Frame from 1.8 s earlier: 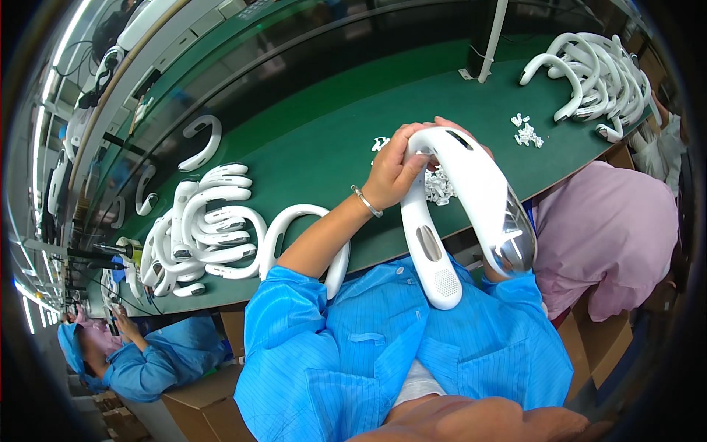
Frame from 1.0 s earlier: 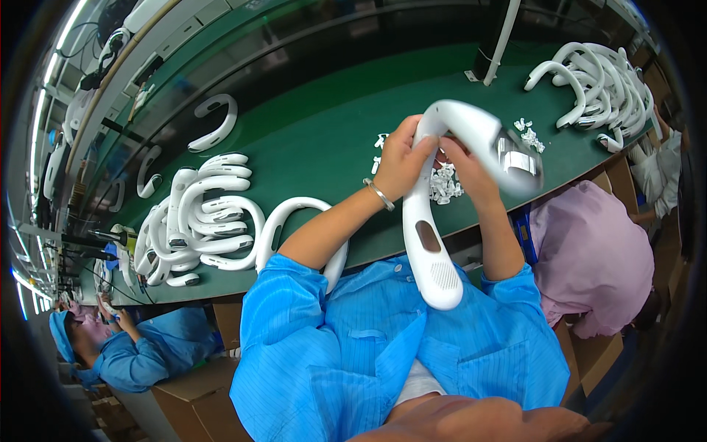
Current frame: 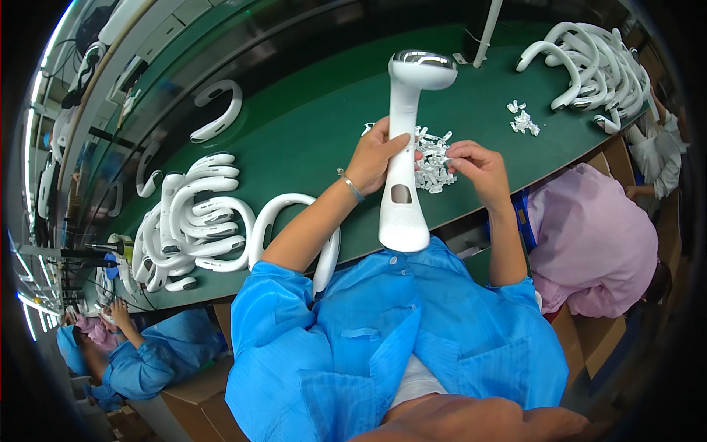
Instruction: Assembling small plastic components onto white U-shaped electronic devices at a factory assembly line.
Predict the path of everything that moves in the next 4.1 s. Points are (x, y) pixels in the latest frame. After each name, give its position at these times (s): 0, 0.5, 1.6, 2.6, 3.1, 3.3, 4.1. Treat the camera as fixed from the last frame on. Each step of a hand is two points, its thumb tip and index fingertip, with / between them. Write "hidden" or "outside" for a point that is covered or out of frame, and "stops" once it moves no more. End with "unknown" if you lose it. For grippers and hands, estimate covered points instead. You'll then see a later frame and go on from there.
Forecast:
white U-shaped neck fan: (403, 127) (402, 107) (420, 112) (472, 82) (521, 42) (540, 44) (570, 70)
white U-shaped neck fan: (234, 107) (234, 107) (234, 107) (234, 107) (312, 58) (325, 57) (346, 54)
small white plastic cover: (449, 161) (407, 157) (414, 162) hidden hidden hidden hidden
left hand: (407, 135)/(407, 123) (400, 130)/(410, 123) (413, 159)/(415, 127) (428, 113)/(424, 89) (315, 86)/(308, 58) (318, 90)/(313, 64) (328, 88)/(321, 66)
right hand: (455, 160)/(450, 154) (418, 160)/(413, 155) (423, 166)/(422, 156) (463, 165)/(447, 147) (509, 83)/(506, 87) (522, 75)/(521, 79) (543, 95)/(545, 90)

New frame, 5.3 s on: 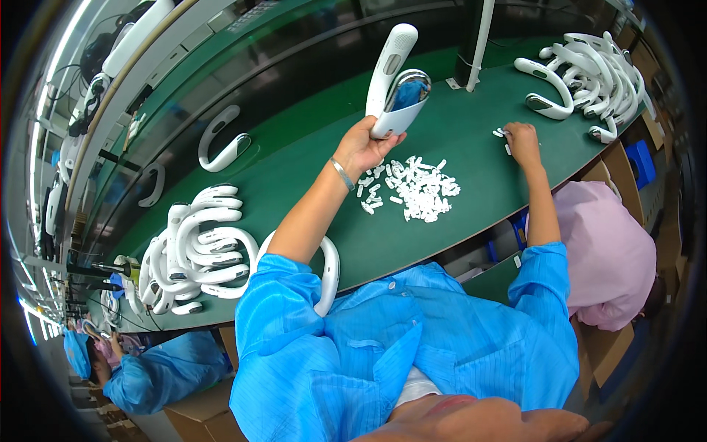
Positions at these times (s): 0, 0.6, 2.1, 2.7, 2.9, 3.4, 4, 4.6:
white U-shaped neck fan: (381, 110) (425, 119) (420, 123) (415, 110) (413, 111) (429, 114) (399, 93) (398, 121)
small white plastic cover: hidden (484, 124) (437, 175) (422, 156) hidden hidden hidden hidden
left hand: (379, 117)/(390, 119) (423, 154)/(425, 141) (430, 167)/(431, 140) (432, 162)/(429, 130) (425, 162)/(423, 131) (423, 153)/(430, 139) (394, 125)/(401, 123) (406, 137)/(411, 136)
right hand: (511, 134)/(508, 129) (489, 124)/(484, 115) (448, 180)/(433, 163) (435, 150)/(435, 149) (441, 157)/(436, 143) (441, 170)/(439, 152) (458, 137)/(456, 122) (448, 154)/(442, 147)

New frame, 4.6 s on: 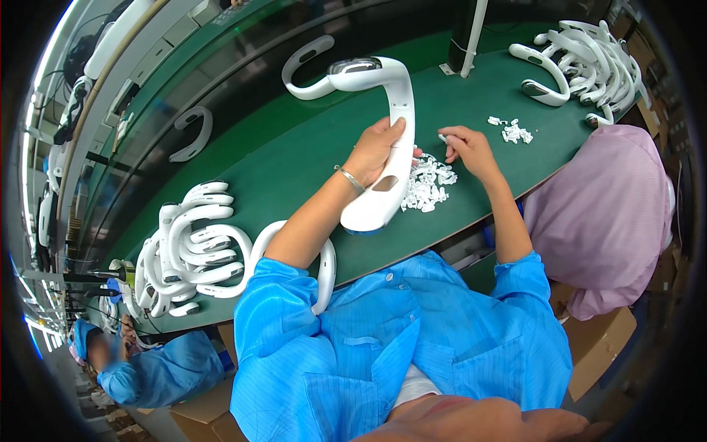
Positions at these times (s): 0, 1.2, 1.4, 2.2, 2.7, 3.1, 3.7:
white U-shaped neck fan: (401, 105) (422, 130) (424, 131) (449, 123) (532, 81) (587, 91) (570, 70)
white U-shaped neck fan: (289, 82) (289, 82) (289, 82) (289, 82) (289, 82) (379, 47) (260, 166)
small white plastic cover: (443, 137) (429, 132) hidden hidden hidden hidden hidden
left hand: (405, 122)/(410, 121) (434, 143)/(425, 120) (434, 144)/(431, 123) (438, 137)/(444, 131) (474, 85)/(469, 73) (384, 68)/(389, 55) (275, 176)/(270, 166)
right hand: (448, 140)/(441, 132) (435, 137)/(436, 133) (435, 136)/(443, 125) (441, 142)/(436, 132) (519, 118)/(515, 108) (588, 106)/(592, 110) (490, 109)/(488, 103)

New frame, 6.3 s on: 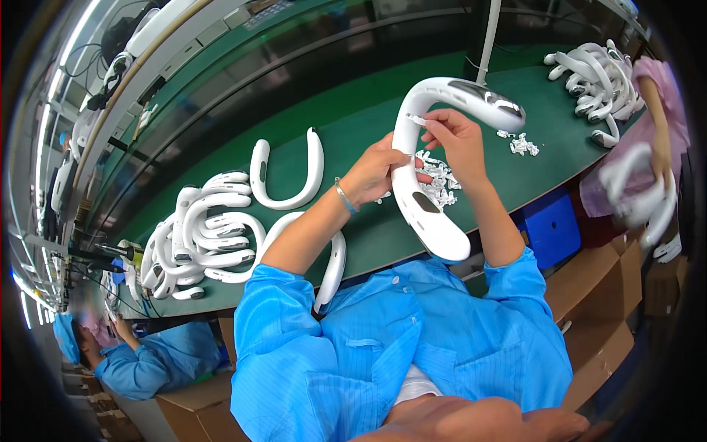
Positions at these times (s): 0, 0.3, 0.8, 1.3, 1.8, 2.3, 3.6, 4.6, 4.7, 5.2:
white U-shaped neck fan: (411, 113) (417, 113) (418, 115) (414, 119) (422, 121) (424, 127) (427, 126) (436, 118) (439, 128) (458, 122)
small white plastic cover: (416, 119) (421, 123) (428, 129) (427, 134) hidden hidden hidden hidden hidden hidden
left hand: (409, 157)/(414, 134) (415, 142)/(422, 140) (417, 142)/(421, 139) (424, 157)/(420, 136) (420, 141)/(430, 137) (420, 142)/(430, 145) (421, 144)/(432, 145) (427, 158)/(431, 151) (432, 164)/(434, 151) (449, 163)/(454, 148)
right hand: (431, 123)/(425, 120) (433, 127)/(428, 120) (432, 145)/(429, 135) (438, 139)/(435, 131) (437, 149)/(442, 139) (453, 139)/(438, 134) (437, 144)/(428, 119) (496, 131)/(493, 122) (499, 136)/(495, 127) (506, 140)/(505, 135)

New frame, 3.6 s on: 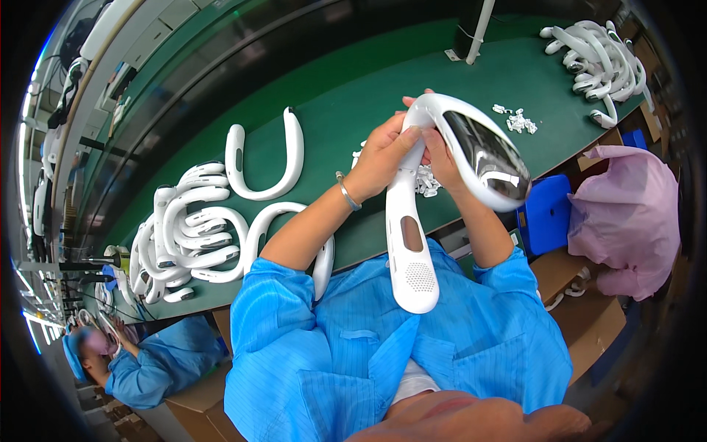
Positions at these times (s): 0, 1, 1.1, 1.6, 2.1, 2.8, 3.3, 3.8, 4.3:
white U-shaped neck fan: (425, 110) (428, 97) (432, 108) (452, 100) (465, 95) (460, 87) (471, 84) (490, 91) (546, 68)
small white plastic cover: hidden hidden hidden (499, 111) (459, 129) (455, 128) (459, 128) hidden hidden
left hand: (415, 126)/(427, 126) (420, 138)/(423, 129) (426, 145)/(426, 129) (444, 144)/(449, 126) (458, 143)/(464, 120) (456, 146)/(462, 117) (453, 127)/(467, 120) (470, 124)/(474, 121) (473, 92)/(463, 72)
right hand: (433, 125)/(421, 96) (492, 105)/(488, 96) (495, 110)/(490, 101) (505, 117)/(503, 112) (471, 137)/(469, 128) (465, 137)/(465, 129) (467, 135)/(468, 127) (469, 133)/(462, 123) (535, 115)/(527, 114)

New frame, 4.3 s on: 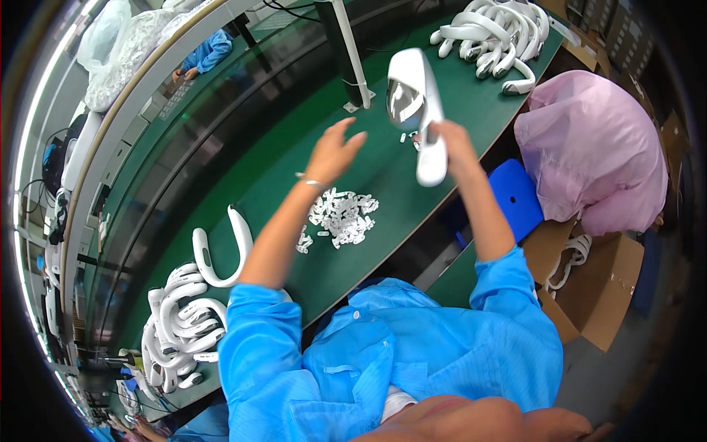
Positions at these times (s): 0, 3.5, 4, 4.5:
white U-shaped neck fan: (418, 77) (448, 60) stops
left hand: (361, 136)/(351, 122) (253, 298)/(240, 287) (245, 301)/(232, 285) (244, 301)/(228, 287)
right hand: (431, 125)/(425, 128) outside (392, 121)/(393, 113) (400, 124)/(397, 106)

